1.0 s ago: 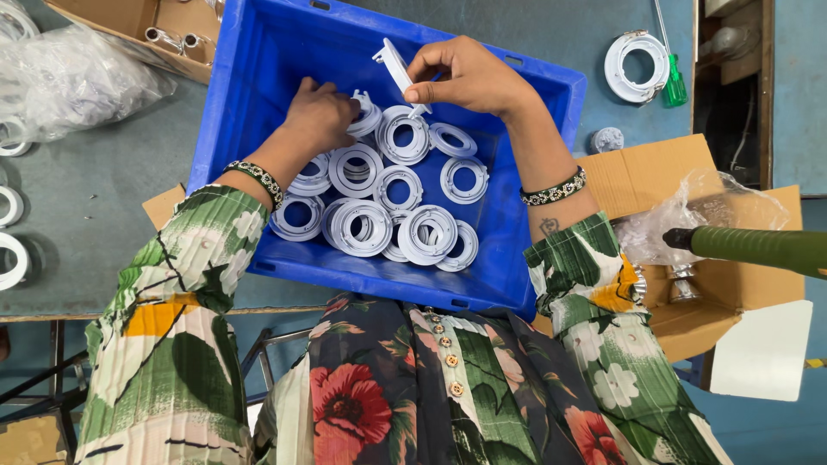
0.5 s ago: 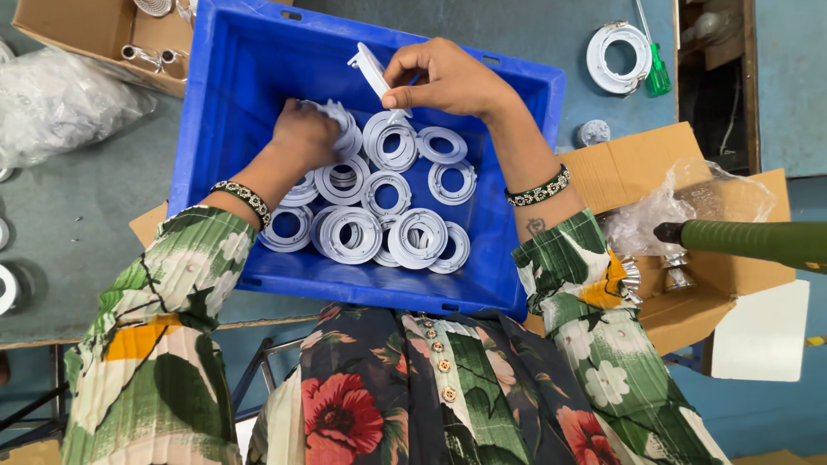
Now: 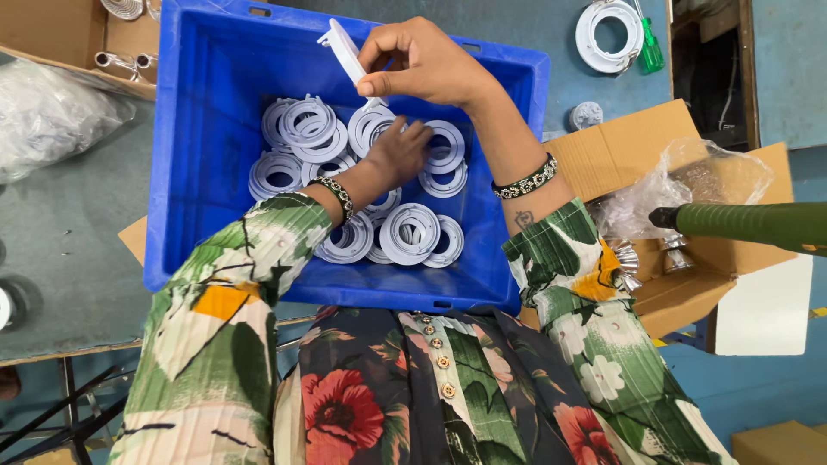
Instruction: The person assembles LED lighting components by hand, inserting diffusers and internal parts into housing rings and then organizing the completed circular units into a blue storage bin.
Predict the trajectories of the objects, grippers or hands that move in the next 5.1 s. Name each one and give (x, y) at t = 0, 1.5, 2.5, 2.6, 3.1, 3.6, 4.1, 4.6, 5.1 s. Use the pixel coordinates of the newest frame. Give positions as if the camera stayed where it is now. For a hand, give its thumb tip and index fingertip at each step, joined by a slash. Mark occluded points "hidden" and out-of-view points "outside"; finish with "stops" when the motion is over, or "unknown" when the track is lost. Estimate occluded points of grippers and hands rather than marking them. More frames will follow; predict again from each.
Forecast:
white plastic housing ring: (349, 57) (377, 119) (419, 144) stops
white plastic housing ring: (308, 123) (310, 110) (334, 92) stops
left hand: (416, 162)/(416, 153) (322, 153)/(319, 123) (329, 158)/(330, 98) (335, 174)/(346, 102) (330, 159)/(328, 113) stops
right hand: (360, 94)/(363, 82) (371, 167)/(363, 134) (377, 220)/(349, 179) (379, 224)/(344, 182) outside outside outside outside outside

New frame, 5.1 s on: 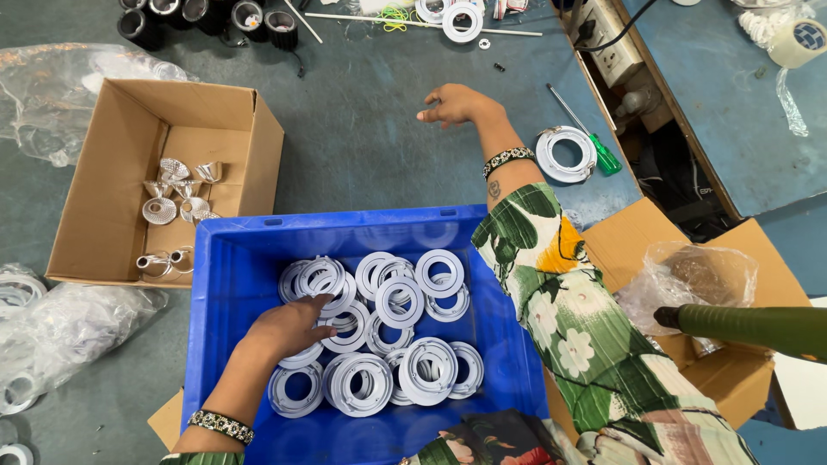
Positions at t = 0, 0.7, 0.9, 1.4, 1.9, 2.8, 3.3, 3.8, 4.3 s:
left hand: (333, 333)/(328, 293) (367, 385)/(383, 353) (328, 338)/(320, 307) (367, 338)/(365, 299) (380, 336)/(376, 295) (383, 338)/(382, 293) (381, 338)/(381, 292) stops
right hand: (421, 120)/(431, 102) (414, 117)/(422, 99) (416, 112)/(423, 94) (410, 110)/(420, 90) (411, 112)/(418, 90) (441, 77)/(470, 46) (515, 30)/outside (508, 48)/outside (505, 42)/outside

